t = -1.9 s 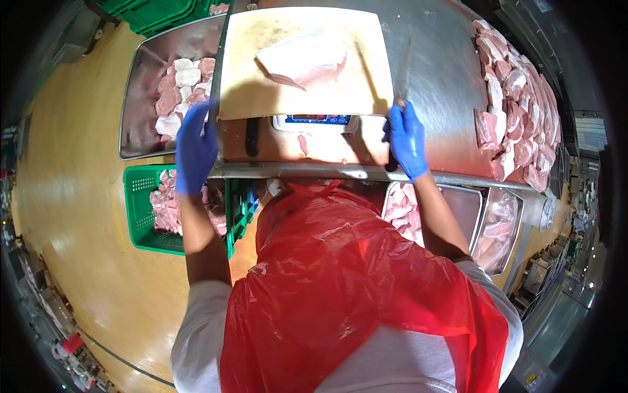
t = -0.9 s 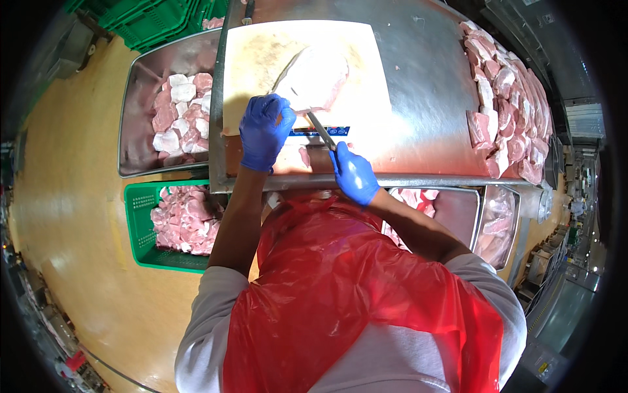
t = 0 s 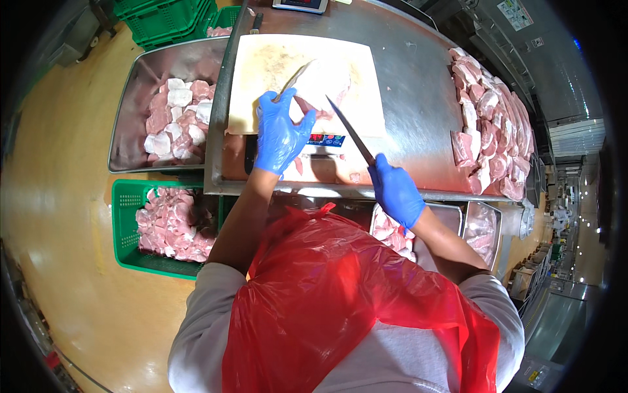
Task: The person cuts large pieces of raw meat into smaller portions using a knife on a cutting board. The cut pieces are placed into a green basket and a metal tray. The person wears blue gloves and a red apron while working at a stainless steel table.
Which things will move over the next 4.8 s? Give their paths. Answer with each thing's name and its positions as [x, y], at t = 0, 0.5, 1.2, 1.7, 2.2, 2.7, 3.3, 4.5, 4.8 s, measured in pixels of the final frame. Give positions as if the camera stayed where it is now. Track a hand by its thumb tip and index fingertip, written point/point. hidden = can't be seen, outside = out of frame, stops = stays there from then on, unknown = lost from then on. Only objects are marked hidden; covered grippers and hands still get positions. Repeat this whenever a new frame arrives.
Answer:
long knife with black handle: [361, 147] [297, 100] [304, 122] [347, 155] [315, 106] [367, 115] [307, 110] [352, 84] [356, 78]
pink slice of raw meat: hidden [282, 107] [263, 111] [210, 158] hidden hidden hidden hidden hidden
left hand: [294, 112]/[289, 94] [284, 110]/[275, 100] [265, 119]/[255, 101] [224, 158]/[206, 157] [255, 136]/[249, 122] [317, 115]/[310, 104] [307, 119]/[297, 124] [285, 88]/[288, 82] [293, 119]/[282, 107]
right hand: [372, 172]/[378, 166] [306, 129]/[311, 120] [315, 160]/[320, 144] [363, 172]/[366, 166] [334, 125]/[336, 118] [383, 138]/[387, 133] [333, 131]/[332, 122] [351, 85]/[343, 88] [354, 93]/[353, 96]

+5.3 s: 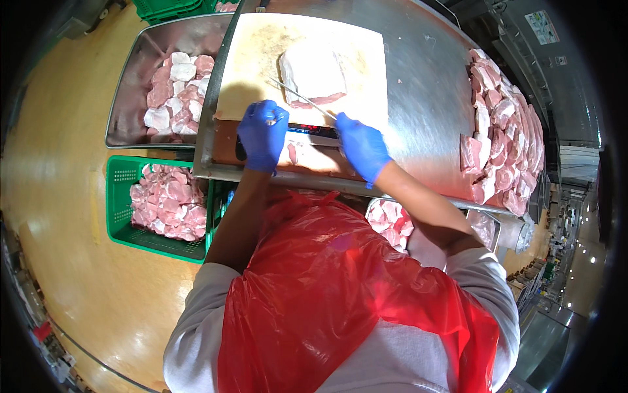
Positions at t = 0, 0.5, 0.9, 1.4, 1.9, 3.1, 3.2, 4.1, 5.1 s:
long knife with black handle: [322, 110] [315, 93] [355, 120] [351, 110] [366, 77] [337, 93] [316, 82] [314, 80] [319, 88]
large fat-covered piece of raw meat: [312, 76] [316, 73] [315, 73] [315, 73] [325, 71] [314, 68] stops
pink slice of raw meat: hidden hidden hidden hidden hidden hidden hidden [302, 93] [313, 103]
left hand: [274, 108]/[274, 108] [295, 97]/[293, 95] [270, 110]/[268, 112] [264, 71]/[266, 53] [326, 74]/[299, 53] [310, 129]/[316, 112] [305, 143]/[311, 128] [304, 103]/[299, 108] [315, 109]/[306, 113]
right hand: [339, 133]/[341, 125] [332, 117]/[336, 110] [380, 135]/[372, 122] [352, 107]/[342, 110] [360, 78]/[349, 82] [351, 107]/[354, 103] [335, 95]/[337, 90] [328, 95]/[333, 90] [338, 102]/[341, 96]

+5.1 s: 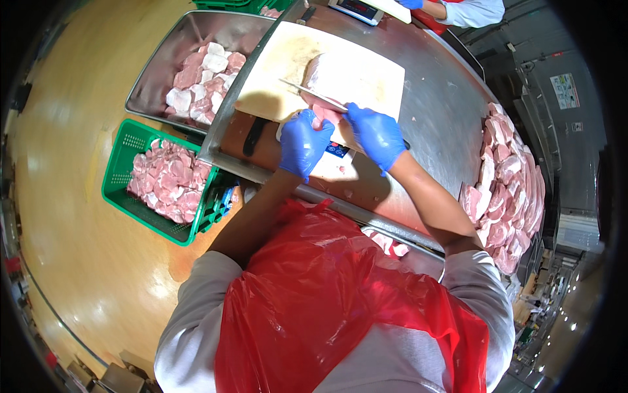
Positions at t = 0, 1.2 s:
long knife with black handle: [334, 103] [369, 114]
left hand: [326, 122]/[316, 124] [289, 88]/[290, 73]
right hand: [348, 120]/[353, 116] [364, 135]/[369, 132]

